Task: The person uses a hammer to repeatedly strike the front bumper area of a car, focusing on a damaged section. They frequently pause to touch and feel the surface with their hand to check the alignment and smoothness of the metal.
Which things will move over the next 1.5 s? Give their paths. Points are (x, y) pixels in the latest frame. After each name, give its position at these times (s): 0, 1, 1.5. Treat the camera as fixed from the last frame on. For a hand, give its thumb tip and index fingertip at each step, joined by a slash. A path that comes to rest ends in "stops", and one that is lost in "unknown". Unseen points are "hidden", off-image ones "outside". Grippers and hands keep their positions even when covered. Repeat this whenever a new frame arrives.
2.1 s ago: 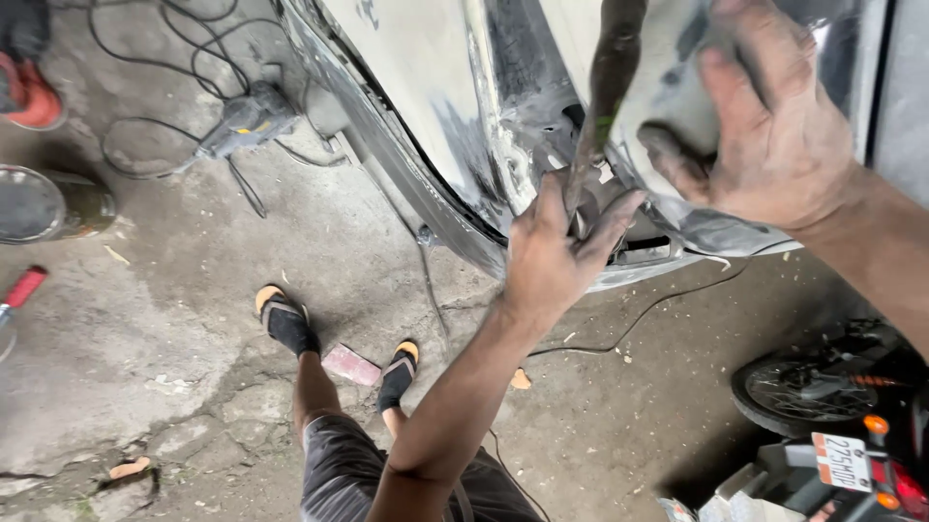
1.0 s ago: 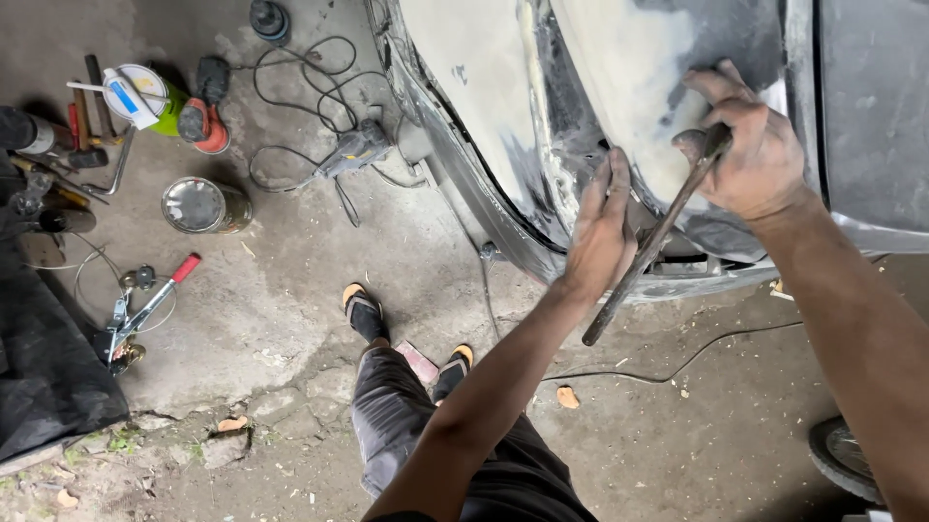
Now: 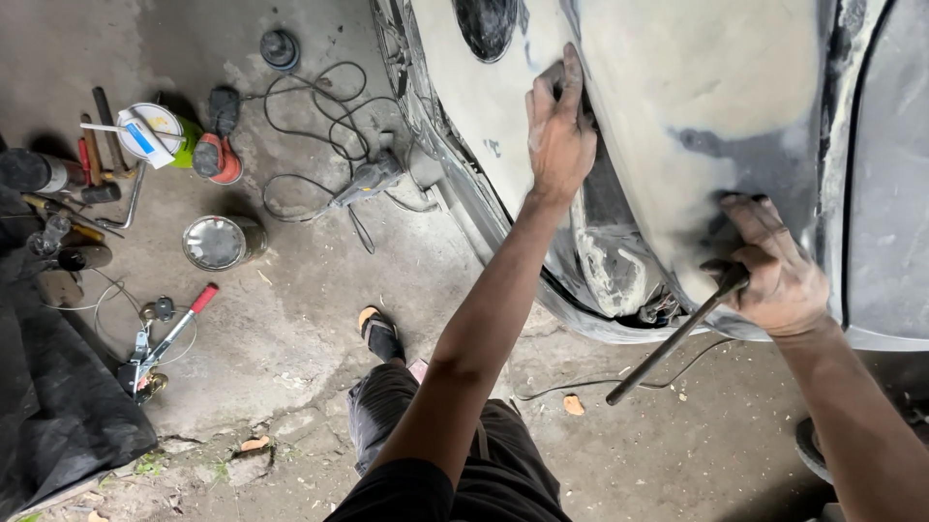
left hand: (578, 107)/(573, 49) (603, 94)/(586, 45) (608, 117)/(588, 73)

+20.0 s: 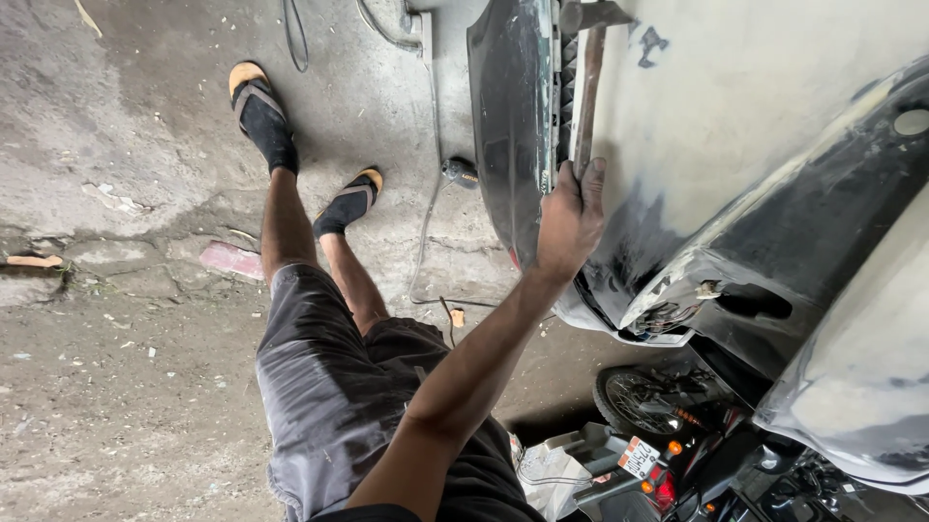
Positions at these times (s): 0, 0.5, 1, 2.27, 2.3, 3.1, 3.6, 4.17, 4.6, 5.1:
pick hammer with wooden handle: (586, 116) (579, 111) (573, 100) (703, 135) (694, 130) (794, 425) (758, 479) (702, 474) (689, 427) (777, 402)
left hand: (588, 166)/(589, 181) (586, 164)/(582, 182) (572, 163)/(557, 186) (673, 211)/(660, 168) (667, 211)/(658, 167) (726, 479)/(708, 426) (706, 513)/(709, 467) (668, 509)/(671, 472) (647, 472)/(633, 437) (715, 447)/(722, 409)

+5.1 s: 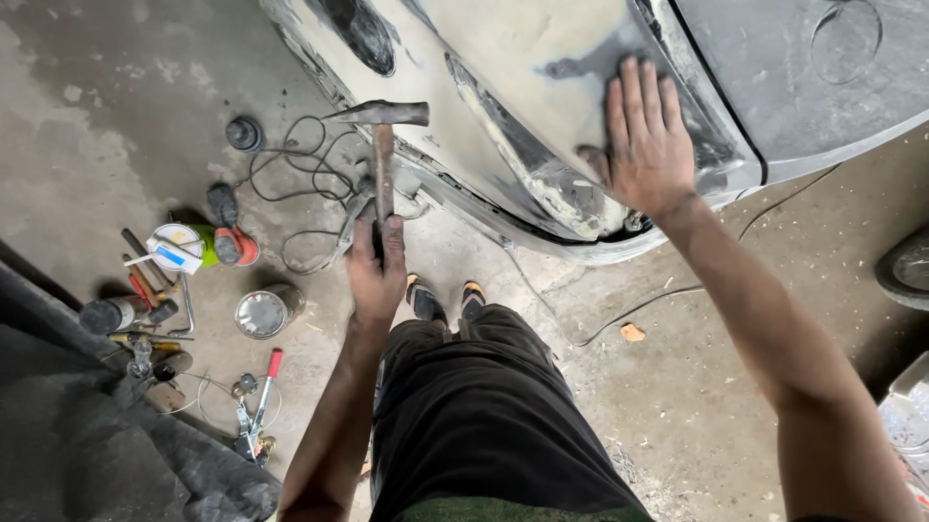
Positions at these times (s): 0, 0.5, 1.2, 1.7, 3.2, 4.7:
pick hammer with wooden handle: (385, 188) (366, 169) (471, 100) (711, 69) (559, 32) (604, 198)
left hand: (395, 222)/(386, 208) (381, 198)/(367, 184) (506, 144)/(477, 135) (565, 45)/(474, 18) (543, 81)/(430, 23) (521, 246)/(557, 232)
right hand: (582, 144)/(618, 77) (567, 116)/(582, 42) outside outside/(661, 16) (542, 99)/outside (571, 253)/(573, 272)

